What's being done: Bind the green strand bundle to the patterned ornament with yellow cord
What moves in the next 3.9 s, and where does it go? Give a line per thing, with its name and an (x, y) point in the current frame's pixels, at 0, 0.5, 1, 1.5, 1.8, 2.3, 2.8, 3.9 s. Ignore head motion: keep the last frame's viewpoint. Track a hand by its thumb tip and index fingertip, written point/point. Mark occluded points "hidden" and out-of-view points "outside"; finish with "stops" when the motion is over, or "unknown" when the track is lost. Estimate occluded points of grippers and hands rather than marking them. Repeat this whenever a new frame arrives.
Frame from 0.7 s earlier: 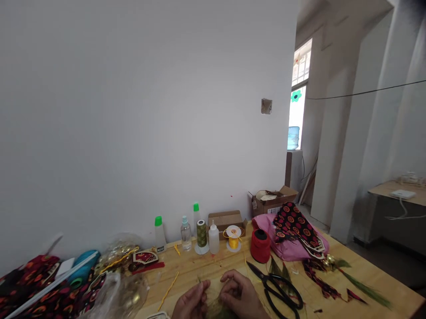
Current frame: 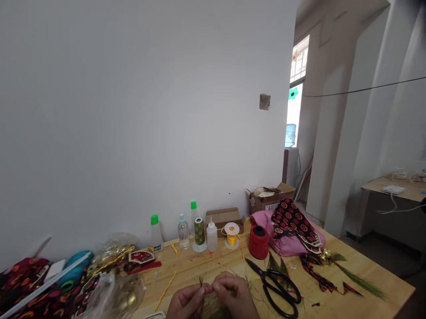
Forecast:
small bundle of green strands: (202, 284) (201, 282) (202, 284) (203, 285) (206, 285) (208, 289) (208, 291) (201, 284)
left hand: (205, 288)/(210, 288) (204, 285)/(210, 283) (206, 287)/(215, 281) (207, 289)/(216, 283) (209, 289)/(217, 288) (212, 293)/(216, 311) (213, 292)/outside (202, 286)/(203, 280)
right hand: (216, 283)/(212, 292) (211, 286)/(209, 292) (206, 297)/(203, 303) (208, 300)/(206, 307) (214, 289)/(210, 292) (212, 288)/(209, 293) (212, 292)/(209, 303) (259, 288)/(255, 291)

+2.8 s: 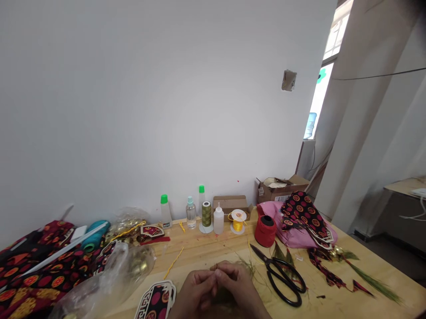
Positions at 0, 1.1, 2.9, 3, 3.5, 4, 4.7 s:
small bundle of green strands: (213, 269) (206, 261) (214, 268) (211, 264) (221, 262) (197, 257) (206, 258)
left hand: (218, 271)/(216, 294) (207, 263)/(208, 258) (212, 268)/(217, 271) (210, 264)/(215, 266) (222, 266)/(227, 275) (199, 260)/(201, 262) (209, 261)/(209, 259)
right hand: (217, 271)/(213, 280) (262, 272)/(258, 274) (247, 224)/(246, 222) (242, 227)/(242, 226) (219, 249)/(222, 248) (243, 228)/(243, 226) (218, 249)/(220, 245)

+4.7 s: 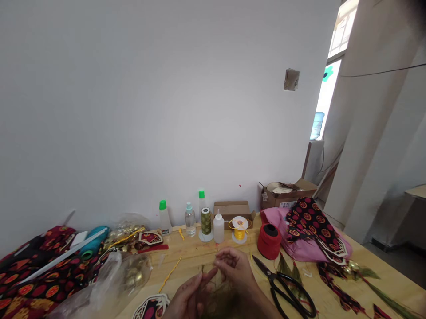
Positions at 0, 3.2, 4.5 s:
small bundle of green strands: (202, 272) (210, 271) (207, 265)
right hand: (215, 262)/(218, 257) (210, 273)/(212, 274) (210, 281)/(200, 281)

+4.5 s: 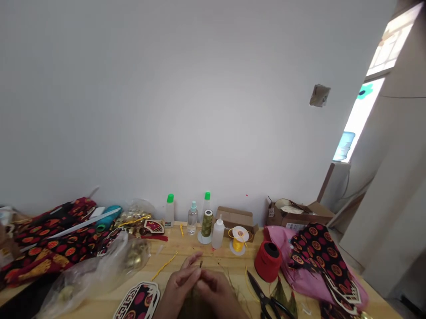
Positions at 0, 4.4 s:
left hand: (200, 272)/(202, 280) outside
right hand: (200, 283)/(191, 280) outside

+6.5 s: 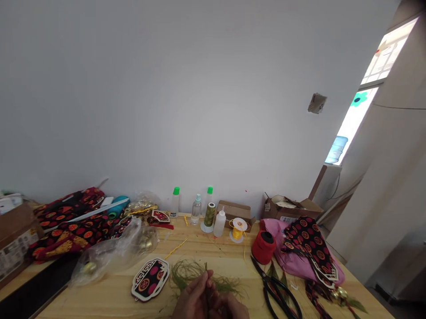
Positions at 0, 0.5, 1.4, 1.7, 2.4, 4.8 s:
small bundle of green strands: (206, 271) (210, 272) (220, 276) (184, 244) hidden (191, 255)
left hand: (210, 276)/(211, 273) (213, 278)/(216, 284) (221, 277)/(220, 297) (185, 246)/(189, 243) (196, 267)/(201, 268) (193, 258)/(196, 259)

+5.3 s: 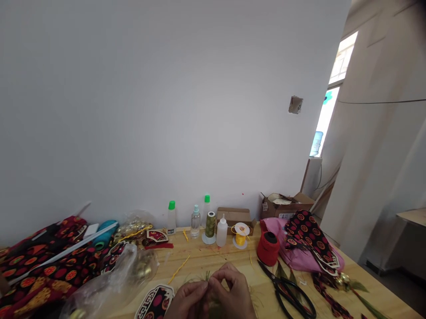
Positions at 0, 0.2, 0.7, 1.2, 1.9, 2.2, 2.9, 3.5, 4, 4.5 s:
small bundle of green strands: (207, 278) (207, 278) (208, 281) (211, 283) (209, 285) (208, 285) (214, 288) (220, 278) (203, 271) (185, 271)
left hand: (209, 283)/(210, 296) (208, 282)/(206, 300) (208, 284)/(204, 302) (210, 287)/(202, 308) (211, 288)/(205, 311) (211, 289)/(202, 311) (217, 291)/(215, 316) (225, 278)/(225, 290) (203, 257)/(203, 257) (181, 266)/(181, 257)
right hand: (212, 279)/(210, 285) (213, 278)/(211, 286) (218, 279)/(215, 288) (213, 285)/(210, 292) (211, 288)/(205, 300) (210, 287)/(206, 302) (214, 288)/(216, 297) (221, 269)/(219, 273) (221, 305)/outside (237, 290)/(234, 297)

